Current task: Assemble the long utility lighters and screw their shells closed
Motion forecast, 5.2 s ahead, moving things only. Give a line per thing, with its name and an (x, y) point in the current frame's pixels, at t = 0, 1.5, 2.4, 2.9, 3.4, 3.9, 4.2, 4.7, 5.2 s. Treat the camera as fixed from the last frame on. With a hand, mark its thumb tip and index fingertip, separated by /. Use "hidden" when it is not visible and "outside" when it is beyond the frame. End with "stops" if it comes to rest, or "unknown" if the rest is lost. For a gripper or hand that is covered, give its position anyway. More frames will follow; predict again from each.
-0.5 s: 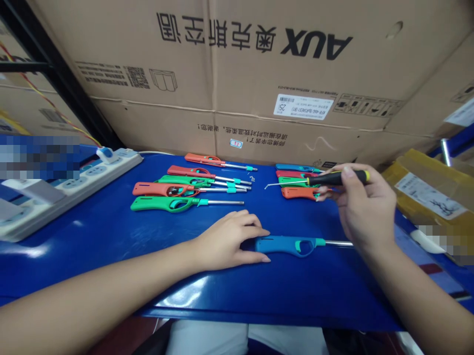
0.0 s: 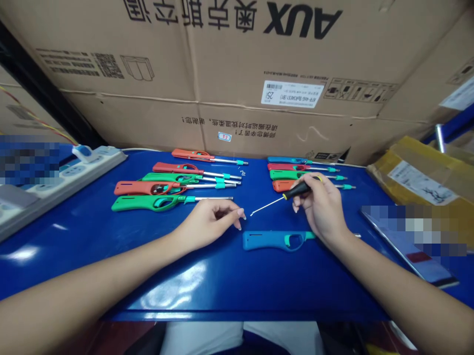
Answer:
black and yellow screwdriver: (294, 192) (292, 194) (285, 189) (284, 189) (282, 191) (283, 191) (285, 189) (287, 191) (286, 194)
tiny silver screw: (251, 215) (250, 214) (243, 197) (241, 197) (238, 194) (239, 195) (244, 193) (242, 203) (237, 211)
left hand: (244, 211)/(242, 226) (245, 208)/(245, 207) (239, 200)/(243, 197) (242, 198)/(241, 198) (239, 196)/(239, 196) (240, 196)/(240, 196) (246, 207)/(244, 189) (242, 206)/(241, 207) (247, 215)/(246, 207)
right hand: (302, 176)/(305, 182) (301, 178)/(304, 183) (292, 180)/(297, 182) (290, 182)/(296, 182) (288, 183)/(296, 184) (290, 180)/(296, 186) (293, 178)/(298, 182) (295, 178)/(299, 182) (292, 191)/(297, 174)

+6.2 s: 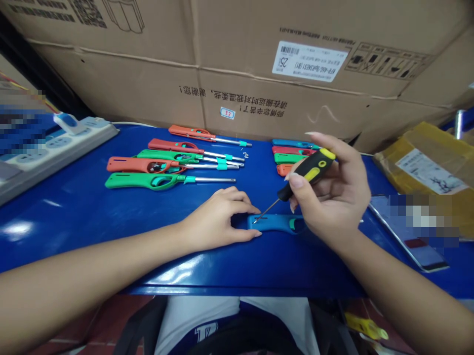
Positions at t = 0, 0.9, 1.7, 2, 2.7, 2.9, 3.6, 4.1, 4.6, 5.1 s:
black and yellow screwdriver: (298, 181) (301, 181) (294, 186) (294, 188) (286, 190) (296, 192) (296, 197) (291, 196) (296, 199) (291, 193)
right hand: (284, 181)/(309, 137) (291, 178)/(313, 138) (282, 185)/(301, 150) (278, 194)/(301, 156) (284, 203)/(296, 150) (276, 200)/(290, 161) (293, 201)/(298, 158) (307, 201)/(295, 154) (298, 211)/(295, 175) (307, 192)/(299, 152)

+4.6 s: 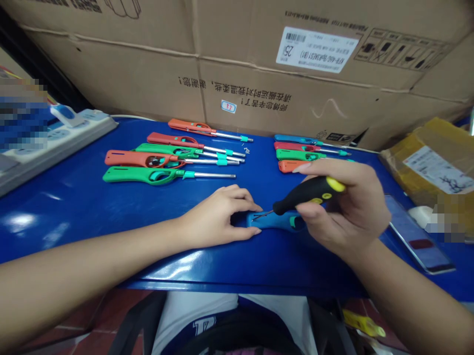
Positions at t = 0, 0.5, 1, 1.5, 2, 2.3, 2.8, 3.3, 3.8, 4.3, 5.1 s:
black and yellow screwdriver: (298, 196) (292, 189) stops
right hand: (299, 208)/(297, 170) (310, 189)/(302, 145) (294, 199)/(295, 153) (313, 185)/(302, 139) (288, 206)/(291, 164) (307, 192)/(298, 150) (292, 204)/(299, 156) (293, 203)/(294, 153) (313, 195)/(299, 143) (294, 202)/(291, 164) (315, 200)/(296, 152)

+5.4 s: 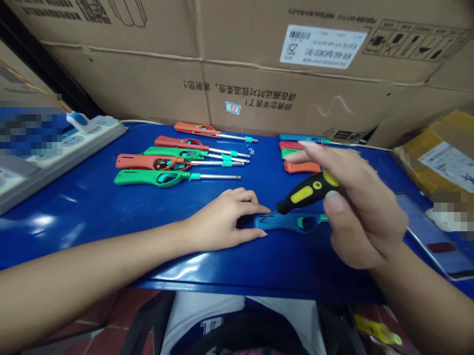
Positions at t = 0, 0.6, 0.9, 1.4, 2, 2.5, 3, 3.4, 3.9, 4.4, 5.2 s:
black and yellow screwdriver: (299, 194) (299, 193) (302, 196) (296, 190) (294, 190) (296, 193) (296, 195) (294, 193) (301, 181) (302, 191) (380, 130)
blue utility lighter: (290, 222) (290, 222) (290, 222) (289, 219) (289, 220) (290, 219) (290, 219) (290, 217) (287, 208) (284, 211) (305, 215)
left hand: (266, 236)/(270, 219) (267, 236)/(271, 220) (267, 235)/(270, 220) (268, 235)/(270, 219) (267, 235)/(269, 220) (267, 235)/(270, 217) (266, 235)/(269, 218) (268, 235)/(271, 217) (265, 231)/(268, 213) (267, 229)/(269, 213) (266, 236)/(273, 205)
right hand: (322, 199)/(298, 152) (305, 203)/(295, 149) (293, 207)/(293, 167) (310, 197)/(299, 141) (308, 199)/(294, 152) (299, 200)/(292, 167) (298, 205)/(291, 162) (299, 198)/(294, 160) (304, 200)/(290, 152) (306, 204)/(290, 166) (346, 123)/(336, 126)

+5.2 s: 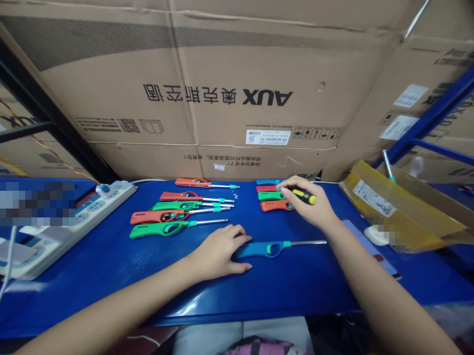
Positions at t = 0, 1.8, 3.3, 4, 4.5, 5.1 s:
black and yellow screwdriver: (298, 194) (286, 210) (295, 216) (292, 210) (297, 204) (272, 223)
blue utility lighter: (267, 249) (280, 183) stops
blue utility lighter: (270, 182) (270, 182) hidden (246, 202) (255, 245) (261, 252)
left hand: (250, 268)/(254, 241) (273, 185)/(271, 179) unknown
right hand: (281, 191)/(279, 191) (279, 211)/(278, 202) (294, 234)/(289, 221) (288, 218)/(282, 210) (291, 207)/(286, 201) (273, 226)/(264, 225)

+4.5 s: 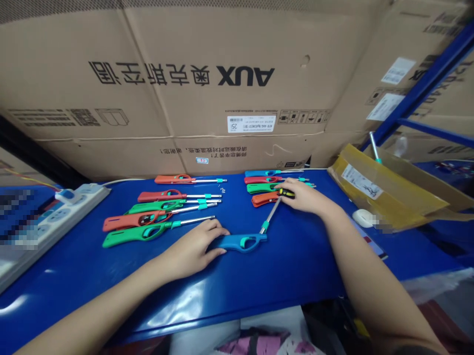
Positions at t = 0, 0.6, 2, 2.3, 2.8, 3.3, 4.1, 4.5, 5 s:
black and yellow screwdriver: (285, 193) (260, 216) (277, 212) (277, 212) (277, 212) (277, 212) (277, 212) (277, 212) hidden
blue utility lighter: (243, 242) (250, 248) (245, 248) (246, 249) (245, 251) (243, 250) (240, 244) stops
blue lighter shell half: hidden (244, 239) (240, 231) (241, 236) (240, 234) (243, 233) (249, 229) (249, 261) (247, 268)
left hand: (225, 249)/(232, 239) (235, 243)/(241, 240) (232, 240)/(240, 228) (233, 245)/(242, 229) (231, 242)/(241, 226) (230, 242)/(241, 225) (228, 238)/(236, 232) (232, 249)/(237, 244) (232, 255)/(231, 240)
right hand: (280, 197)/(274, 191) (261, 219)/(252, 219) (253, 233)/(242, 231) (245, 248)/(250, 238) (247, 240)/(243, 240) (251, 241)/(240, 236) (247, 243)/(241, 233) (257, 247)/(275, 252) (252, 232)/(260, 232)

